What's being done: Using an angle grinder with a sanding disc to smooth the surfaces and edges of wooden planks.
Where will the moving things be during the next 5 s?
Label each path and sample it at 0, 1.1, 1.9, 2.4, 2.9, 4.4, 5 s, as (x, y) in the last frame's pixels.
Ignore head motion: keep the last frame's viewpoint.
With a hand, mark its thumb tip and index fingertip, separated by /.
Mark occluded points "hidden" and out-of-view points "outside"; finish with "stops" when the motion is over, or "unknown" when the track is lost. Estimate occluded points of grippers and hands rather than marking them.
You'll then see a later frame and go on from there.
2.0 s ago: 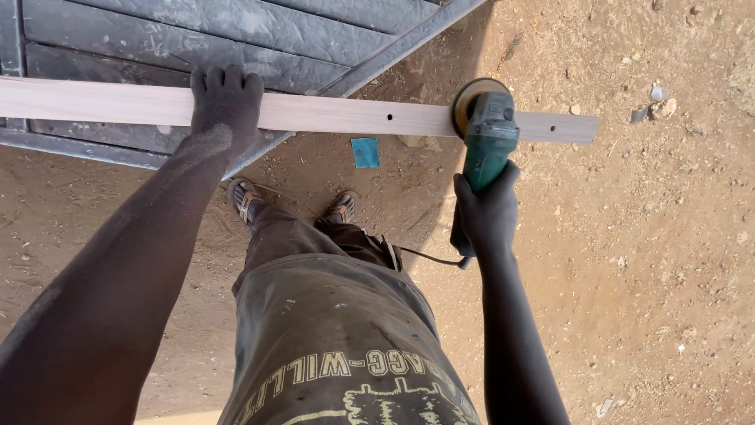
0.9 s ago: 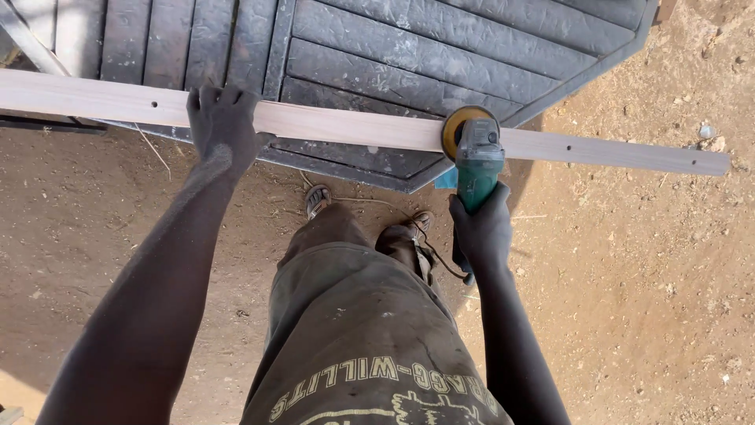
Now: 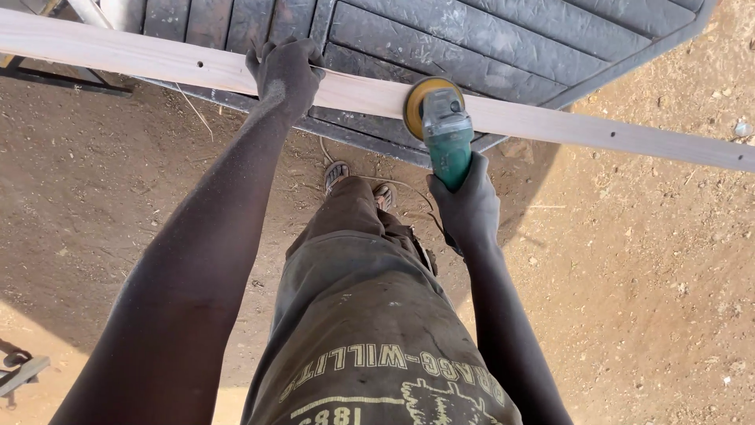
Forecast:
green angle grinder with sanding disc: (448, 148) (390, 83) (380, 76) (377, 72) (389, 59) (336, 125) (451, 149)
long cracked pale plank with drilled holes: (415, 104) (406, 98) (405, 94) (402, 94) (398, 101) (404, 97) (480, 115)
thin wood splinter: hidden (336, 89) (331, 85) (340, 63) outside stops
left hand: (319, 78)/(323, 72) (306, 59)/(299, 54) (306, 50)/(295, 48) (294, 21)/(286, 24) (240, 105)/(240, 66) (222, 98)/(218, 40) (282, 125)/(283, 95)
right hand: (430, 178)/(465, 168) (362, 96)/(409, 100) (352, 90)/(400, 94) (350, 83)/(398, 88) (360, 68)/(414, 75) (321, 162)/(363, 130) (424, 170)/(462, 166)

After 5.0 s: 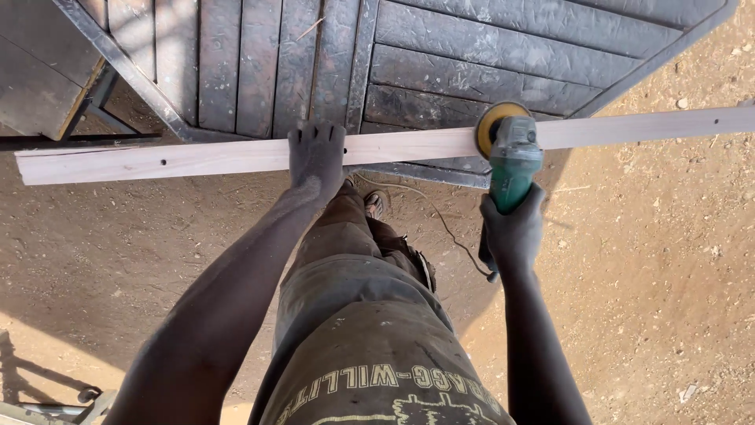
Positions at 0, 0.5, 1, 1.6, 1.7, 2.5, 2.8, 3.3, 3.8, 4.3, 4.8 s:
green angle grinder with sanding disc: (511, 175) (535, 185) (378, 202) (105, 235) (119, 234) (92, 228) (274, 245) (216, 257) (148, 209) (26, 180) (43, 175)
long cracked pale plank with drilled holes: (531, 135) (543, 137) (543, 137) (543, 137) (543, 137) (543, 137) (361, 189) (381, 172) (305, 180) (540, 135) (540, 135)
left hand: (339, 167)/(339, 141) (212, 198)/(178, 179) (76, 207)/(59, 204) outside/(53, 185) outside/(59, 180) outside/(73, 180) (7, 171)/(80, 180) (52, 163)/(102, 181) (38, 178)/(102, 190) (59, 187)/(113, 185) (59, 189)/(111, 185)
right hand: (487, 198)/(523, 189) (509, 205)/(544, 198) (359, 232)/(397, 211) (113, 274)/(134, 231) (117, 270)/(150, 234) (92, 268)/(124, 231) (248, 255)/(290, 260) (183, 274)/(232, 273) (116, 233)/(176, 212) outside/(56, 170) (17, 208)/(73, 167)

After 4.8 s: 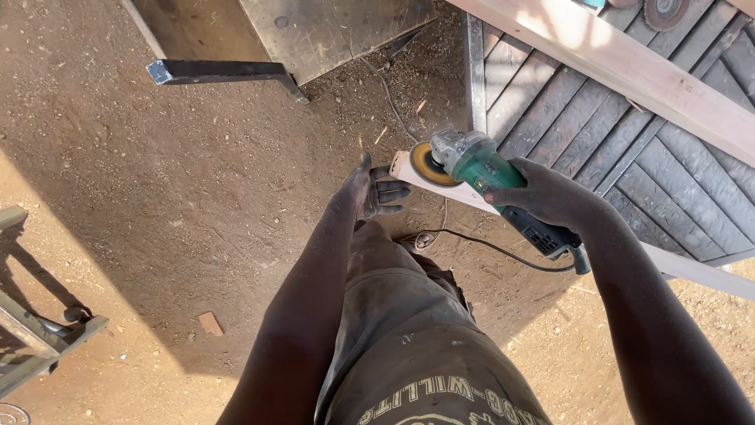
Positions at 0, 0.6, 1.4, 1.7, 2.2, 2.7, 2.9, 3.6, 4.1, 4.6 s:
green angle grinder with sanding disc: (495, 179) (523, 196) (646, 240) (702, 265) outside (734, 263) (754, 272) outside outside outside
left hand: (363, 152)/(397, 168) (363, 148)/(396, 167) (391, 182)/(402, 181) (403, 219)/(394, 195) (568, 222)/(544, 212) (586, 245)/(583, 211) (583, 242)/(573, 211) (574, 241)/(559, 207) (595, 249)/(577, 214) (747, 307)/outside
right hand: (481, 199)/(495, 176) (513, 214)/(527, 192) (643, 259)/(645, 251) (697, 281)/(696, 268) outside (726, 282)/(721, 257) (749, 293)/(741, 265) outside outside outside

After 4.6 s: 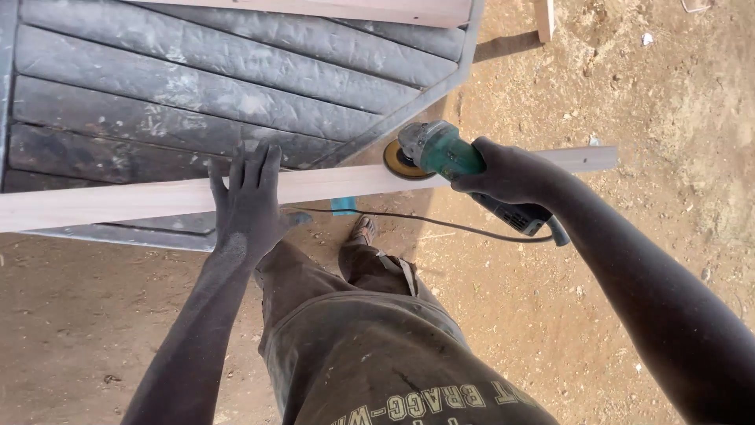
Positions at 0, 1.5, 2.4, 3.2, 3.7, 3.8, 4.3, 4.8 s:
green angle grinder with sanding disc: (462, 163) (634, 200) (648, 144) (599, 151) (456, 160) (416, 158) (185, 161) outside
long cracked pale plank with drilled holes: (189, 197) (187, 156) (219, 152) (217, 150) (193, 149) stops
left hand: (308, 219)/(276, 151) (332, 178)/(316, 132) (320, 179)/(302, 148) (313, 173)/(294, 147) (235, 220)/(232, 212) (186, 249)/(184, 233) outside outside
right hand: (447, 186)/(470, 162) (626, 218)/(625, 219) (635, 148)/(644, 161) (587, 159)/(593, 170) (442, 170)/(454, 178) (402, 168)/(416, 179) (145, 180)/(209, 174) outside/(4, 171)

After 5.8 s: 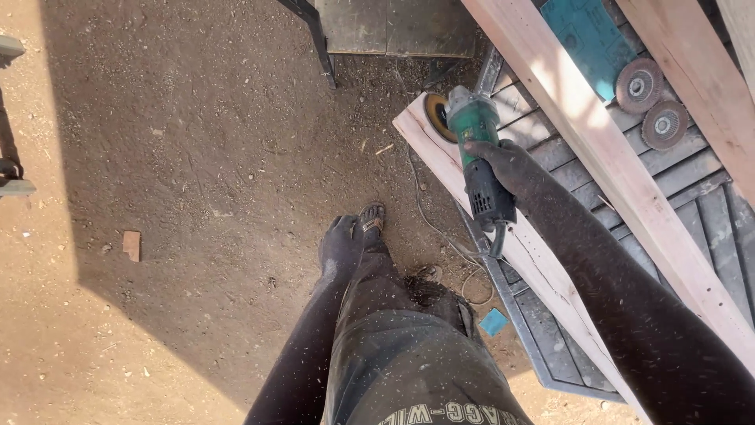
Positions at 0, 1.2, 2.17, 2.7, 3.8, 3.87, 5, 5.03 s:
green angle grinder with sanding disc: (477, 148) (526, 185) (694, 417) outside outside outside outside outside
long cracked pale plank with drilled holes: (566, 301) (566, 301) (566, 301) (574, 328) (558, 323) (558, 322) (638, 349) (639, 353)
left hand: (358, 225)/(360, 221) (351, 208)/(352, 205) (513, 303)/(510, 298) (593, 351)/(606, 337) (579, 358)/(599, 328) (578, 357)/(599, 326) (663, 393)/(680, 377) (663, 389)/(682, 378)
right hand: (457, 147)/(469, 161) (509, 190)/(514, 201) (678, 416)/(675, 421) outside outside outside outside outside

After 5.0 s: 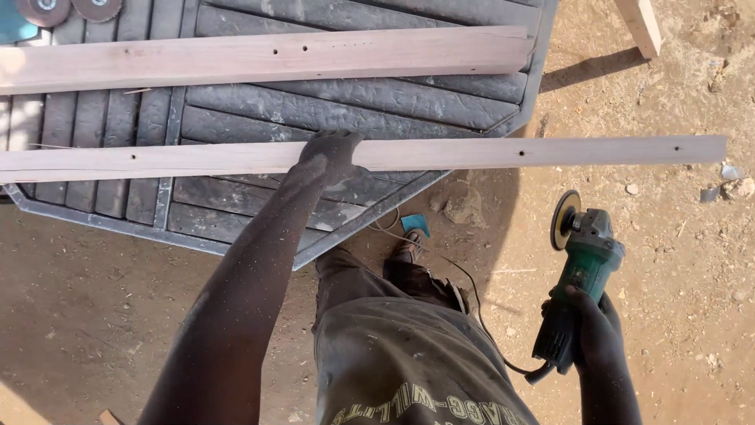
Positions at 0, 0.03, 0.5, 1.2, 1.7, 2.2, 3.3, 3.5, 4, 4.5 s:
green angle grinder with sanding disc: (584, 272) (577, 277) (477, 242) (324, 189) outside outside outside (52, 184) (153, 187) (263, 178)
long cracked pale plank with drilled holes: (330, 156) (332, 158) (338, 175) (301, 183) stops
left hand: (360, 172)/(363, 141) (352, 169)/(356, 142) (323, 163)/(326, 159) (212, 220)/(217, 219) (50, 223)/(100, 222) outside outside/(26, 189) (33, 191)/(87, 188) (176, 187)/(220, 190) (297, 188)/(339, 200)

